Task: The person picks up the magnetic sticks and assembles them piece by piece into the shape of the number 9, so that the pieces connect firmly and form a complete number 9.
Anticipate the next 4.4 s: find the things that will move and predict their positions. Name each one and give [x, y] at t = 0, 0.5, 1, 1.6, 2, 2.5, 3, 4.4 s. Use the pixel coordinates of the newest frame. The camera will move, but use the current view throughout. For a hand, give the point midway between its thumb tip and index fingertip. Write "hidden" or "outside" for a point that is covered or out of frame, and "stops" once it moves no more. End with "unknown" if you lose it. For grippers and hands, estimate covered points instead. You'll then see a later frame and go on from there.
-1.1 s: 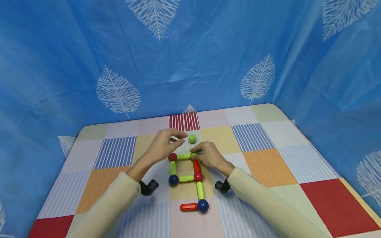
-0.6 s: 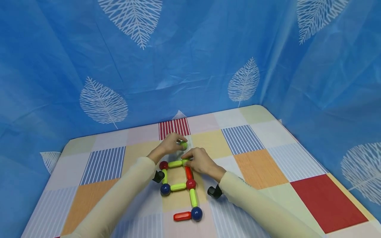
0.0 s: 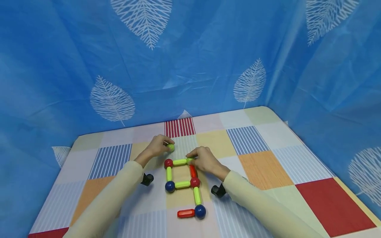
green magnetic ball: [171, 147] [149, 166] [150, 191] [162, 211] [164, 213] [164, 212] [163, 213] [172, 217]
left hand: [173, 147] [150, 166] [153, 191] [166, 214] [168, 214] [168, 214] [168, 214] [178, 216]
right hand: [188, 161] [189, 160] [189, 160] [188, 160] [189, 159] [178, 198] [181, 216] [182, 215]

